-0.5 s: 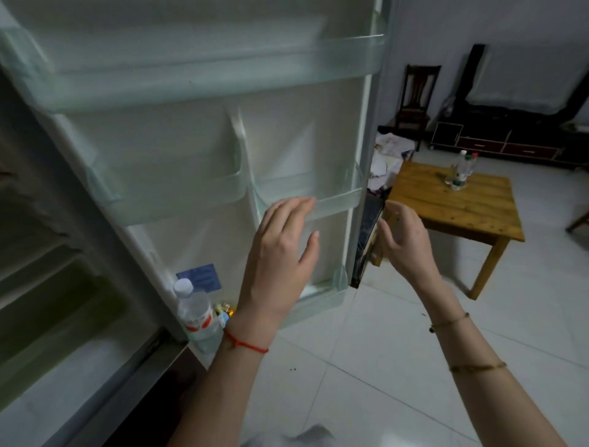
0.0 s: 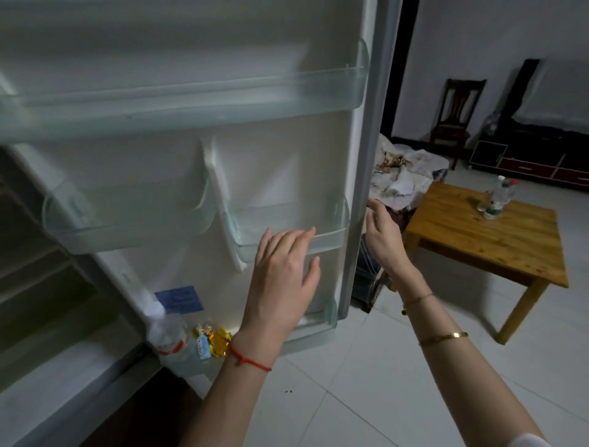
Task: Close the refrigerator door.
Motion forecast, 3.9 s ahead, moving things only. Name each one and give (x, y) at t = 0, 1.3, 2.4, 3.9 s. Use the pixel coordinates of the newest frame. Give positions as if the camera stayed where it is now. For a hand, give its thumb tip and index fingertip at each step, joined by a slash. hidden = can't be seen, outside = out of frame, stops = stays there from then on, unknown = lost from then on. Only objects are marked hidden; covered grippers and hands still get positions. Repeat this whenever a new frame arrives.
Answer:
upper refrigerator door: (212, 175) (266, 272) outside outside
left hand: (313, 256)/(309, 231) (435, 391)/(422, 346) unknown
right hand: (367, 211)/(366, 198) (422, 316)/(412, 320) unknown

